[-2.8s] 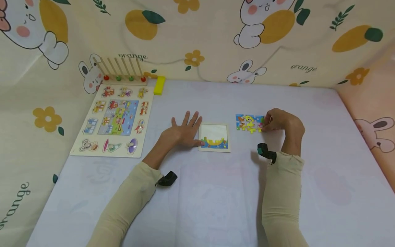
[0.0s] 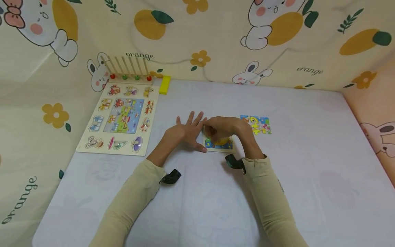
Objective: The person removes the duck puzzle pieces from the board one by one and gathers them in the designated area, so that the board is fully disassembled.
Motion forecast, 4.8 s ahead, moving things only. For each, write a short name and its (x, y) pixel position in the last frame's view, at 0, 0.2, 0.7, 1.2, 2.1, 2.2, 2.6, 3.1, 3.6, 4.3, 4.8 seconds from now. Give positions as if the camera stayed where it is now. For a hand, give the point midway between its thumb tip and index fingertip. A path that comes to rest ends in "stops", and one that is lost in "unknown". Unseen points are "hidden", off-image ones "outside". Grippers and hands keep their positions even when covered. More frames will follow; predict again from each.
blue and green corner puzzle piece: (209, 143) (209, 143) (209, 143) (225, 125) (247, 138) stops
right hand: (214, 140) (214, 140) (215, 140) (230, 121) (256, 142) (256, 144) (254, 142) (254, 142) (254, 143) (254, 142) (251, 137)

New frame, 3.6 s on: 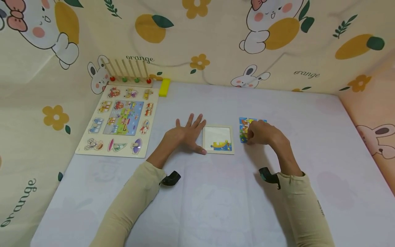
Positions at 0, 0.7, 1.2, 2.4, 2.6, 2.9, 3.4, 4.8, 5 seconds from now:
yellow and blue edge puzzle piece: (218, 146) (218, 146) (218, 146) (218, 145) (219, 143) (232, 135) (256, 137) (255, 139) (254, 139)
right hand: (253, 144) (253, 144) (250, 139) (227, 145) (228, 143) (242, 134) (265, 136) (262, 141) (263, 142)

